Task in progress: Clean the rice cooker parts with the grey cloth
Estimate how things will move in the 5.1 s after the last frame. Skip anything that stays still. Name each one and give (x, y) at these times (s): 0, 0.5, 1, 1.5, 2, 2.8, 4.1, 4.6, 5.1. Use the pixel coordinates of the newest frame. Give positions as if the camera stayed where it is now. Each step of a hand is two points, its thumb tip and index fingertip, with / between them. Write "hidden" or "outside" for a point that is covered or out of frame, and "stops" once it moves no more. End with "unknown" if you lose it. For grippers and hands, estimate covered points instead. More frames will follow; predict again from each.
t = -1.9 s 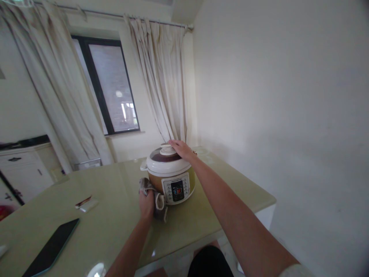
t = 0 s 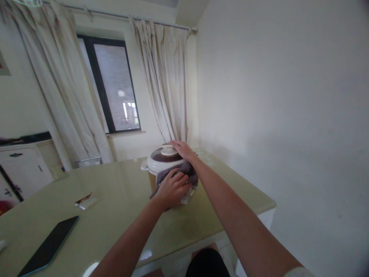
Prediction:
grey cloth: (178, 180) (171, 169) (163, 165) (172, 163) (170, 201) (155, 199) (177, 200) (161, 185) (157, 195)
left hand: (186, 190)/(189, 186) (175, 170)/(177, 161) (167, 160)/(167, 157) (181, 173)/(186, 167) (174, 211)/(179, 217) (152, 188)/(149, 184) (189, 211)/(191, 210) (163, 193)/(166, 183) (154, 187)/(149, 182)
right hand: (170, 141)/(167, 142) (170, 141)/(167, 143) (170, 139)/(168, 144) (172, 137)/(169, 143) (172, 139)/(168, 145) (171, 139)/(168, 145) (170, 145)/(172, 141) (170, 143)/(172, 144) (191, 141)/(189, 143)

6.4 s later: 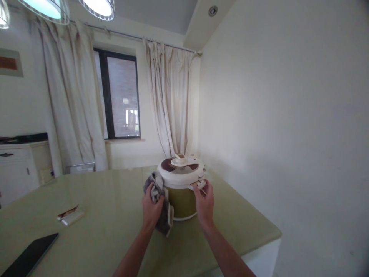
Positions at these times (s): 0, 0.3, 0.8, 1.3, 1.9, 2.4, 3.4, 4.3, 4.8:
grey cloth: (160, 202) (166, 185) (178, 183) (162, 188) (176, 207) (186, 218) (202, 201) (165, 202) (161, 201)
left hand: (161, 194)/(155, 182) (163, 180)/(169, 174) (188, 178)/(187, 170) (160, 177)/(158, 172) (179, 210)/(171, 196) (199, 222)/(206, 215) (200, 209)/(209, 204) (198, 197)/(202, 186) (201, 200)/(202, 187)
right hand: (196, 185)/(202, 179) (192, 208)/(198, 192) (192, 211)/(198, 195) (206, 194)/(209, 186) (203, 199)/(207, 187) (206, 199)/(204, 188) (199, 207)/(210, 196) (166, 216)/(162, 207) unknown

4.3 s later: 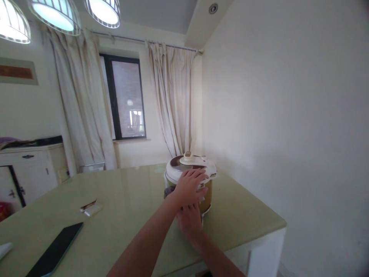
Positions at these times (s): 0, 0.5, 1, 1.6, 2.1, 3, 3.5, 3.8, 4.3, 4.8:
grey cloth: (174, 195) (170, 194) (167, 193) (187, 213) (203, 211) (208, 198) (203, 176) (191, 171) (211, 191) (212, 201)
left hand: (205, 189)/(208, 179) (208, 192)/(209, 180) (208, 192)/(208, 180) (204, 188)/(207, 180) (204, 187)/(207, 173) (192, 201)/(200, 184) (195, 200)/(200, 186) (194, 202)/(200, 187) (196, 200)/(200, 186) (197, 200)/(201, 186)

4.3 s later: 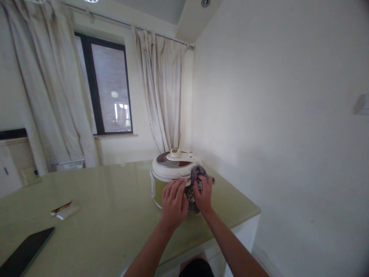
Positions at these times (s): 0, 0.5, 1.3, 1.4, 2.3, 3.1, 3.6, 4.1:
grey cloth: (198, 185) (198, 194) (197, 190) (198, 184) (166, 165) (193, 168) (182, 172) (194, 172)
left hand: (183, 194)/(187, 181) (183, 195)/(187, 181) (182, 196)/(188, 181) (182, 196)/(187, 180) (182, 196)/(185, 190) (178, 199)/(185, 183) (172, 197)/(174, 183) (171, 195)/(177, 182)
right hand: (196, 182)/(196, 178) (202, 176)/(199, 176) (195, 176)/(193, 173) (195, 172)/(193, 168) (150, 184)/(150, 184) (184, 168)/(181, 162) (176, 183)/(175, 180) (187, 173)/(185, 169)

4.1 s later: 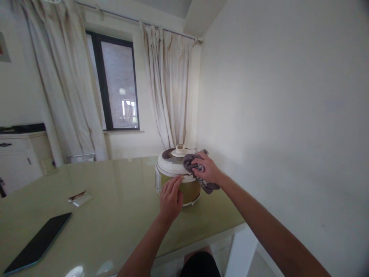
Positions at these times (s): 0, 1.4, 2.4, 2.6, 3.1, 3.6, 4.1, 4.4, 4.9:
grey cloth: (200, 169) (197, 170) (192, 203) (197, 198) (193, 202) (183, 201) (194, 196) (202, 200) (193, 196)
left hand: (177, 190)/(183, 178) (174, 184)/(181, 180) (179, 181)/(184, 182) stops
right hand: (193, 169)/(191, 165) (189, 165)/(187, 164) (176, 210)/(172, 205) (194, 194)/(194, 187) (198, 188)/(201, 184) (167, 196)/(161, 187) (185, 202)/(182, 197) (203, 186)/(204, 182) (195, 183)/(199, 177)

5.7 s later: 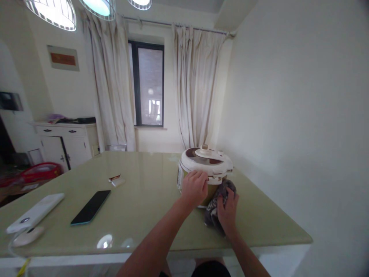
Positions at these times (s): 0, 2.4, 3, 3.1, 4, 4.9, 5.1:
grey cloth: (219, 205) (226, 191) (223, 198) (222, 199) (228, 174) (224, 180) (225, 180)
left hand: (204, 180)/(206, 183) (182, 193)/(178, 178) stops
right hand: (221, 193)/(224, 185) (220, 195)/(220, 187) (225, 183)/(229, 178) (224, 184)/(228, 179) (223, 168)/(216, 163) (219, 170)/(213, 165) (219, 170)/(213, 165)

